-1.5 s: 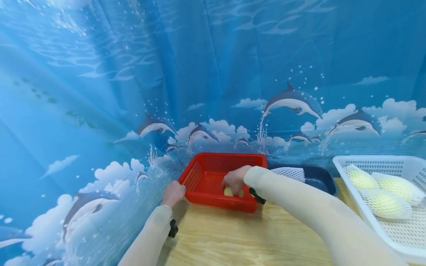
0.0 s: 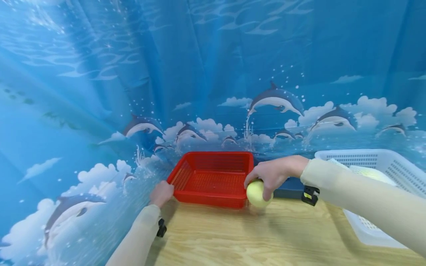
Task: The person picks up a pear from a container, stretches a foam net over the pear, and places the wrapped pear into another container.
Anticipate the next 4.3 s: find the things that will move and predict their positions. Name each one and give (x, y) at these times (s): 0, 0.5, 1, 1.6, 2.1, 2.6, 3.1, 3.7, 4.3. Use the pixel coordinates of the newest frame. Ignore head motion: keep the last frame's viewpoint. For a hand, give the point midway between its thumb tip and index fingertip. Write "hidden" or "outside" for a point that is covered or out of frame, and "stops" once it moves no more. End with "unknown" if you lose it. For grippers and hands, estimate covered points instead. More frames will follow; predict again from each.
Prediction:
yellow pear: (259, 194) (275, 212) (281, 223) (280, 226) stops
left hand: (170, 190) (170, 190) (169, 190) (168, 182) (198, 179) (240, 205) (266, 224) (270, 227) (269, 229)
right hand: (254, 196) (271, 213) (277, 224) (276, 226) (276, 224) (286, 223) (292, 215) (285, 193) (275, 170)

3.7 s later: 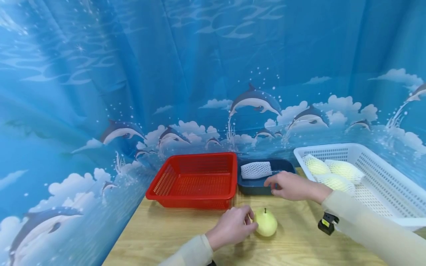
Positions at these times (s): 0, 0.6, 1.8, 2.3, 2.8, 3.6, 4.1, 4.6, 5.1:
white foam net sleeve: (256, 170) (256, 170) (257, 170) (257, 167) (258, 201) (276, 225) (265, 204) (267, 211) (267, 218)
left hand: (254, 225) (253, 227) (251, 228) (242, 214) (245, 189) (266, 205) (259, 202) (254, 207) (253, 212)
right hand: (267, 190) (258, 168) (262, 166) (265, 163) (266, 185) (264, 199) (267, 191) (270, 199) (272, 209)

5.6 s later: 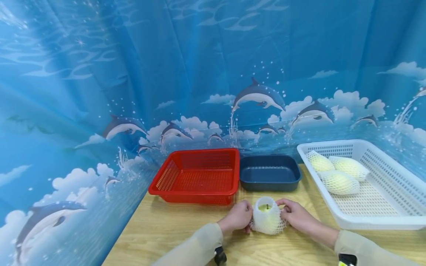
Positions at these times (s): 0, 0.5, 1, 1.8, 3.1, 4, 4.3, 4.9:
yellow pear: (268, 219) (268, 219) (268, 218) (269, 216) (270, 212) (268, 209) (269, 210) (273, 209)
white foam net sleeve: (268, 217) (267, 217) (268, 216) (269, 214) (270, 210) (268, 206) (269, 209) (273, 207)
left hand: (253, 212) (251, 212) (264, 217) (262, 216) (267, 215) (270, 208) stops
right hand: (278, 212) (278, 215) (273, 217) (270, 216) (274, 208) stops

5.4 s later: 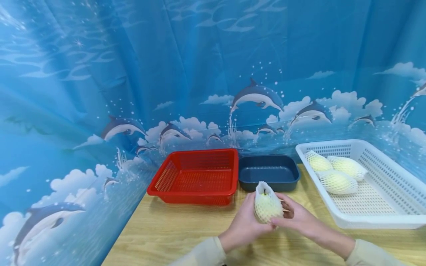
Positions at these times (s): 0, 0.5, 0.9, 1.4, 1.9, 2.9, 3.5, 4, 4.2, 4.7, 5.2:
white foam net sleeve: (268, 205) (270, 211) (271, 209) (269, 204) (268, 210) (269, 207) (269, 214) (272, 207) (270, 205) (268, 210) (272, 210)

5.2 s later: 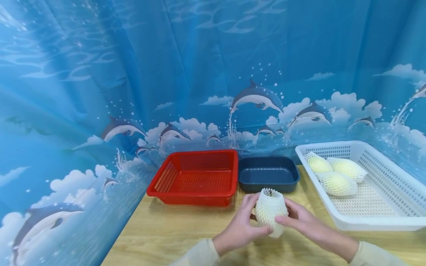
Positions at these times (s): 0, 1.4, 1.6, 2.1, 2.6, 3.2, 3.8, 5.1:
yellow pear: (271, 212) (272, 216) (272, 213) (271, 212) (273, 215) (278, 213) (287, 211) (341, 166)
white foam net sleeve: (271, 211) (272, 216) (272, 213) (271, 211) (273, 215) (278, 213) (286, 210) (339, 165)
left hand: (270, 210) (267, 212) (270, 212) (274, 214) (275, 218) (277, 217) (288, 215) (334, 207)
right hand: (274, 206) (275, 209) (275, 207) (272, 208) (272, 211) (275, 211) (282, 206) (336, 167)

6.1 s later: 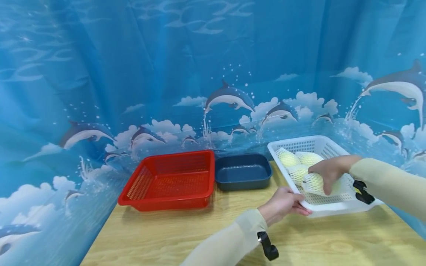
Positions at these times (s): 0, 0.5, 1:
right hand: (318, 184) (310, 190) unknown

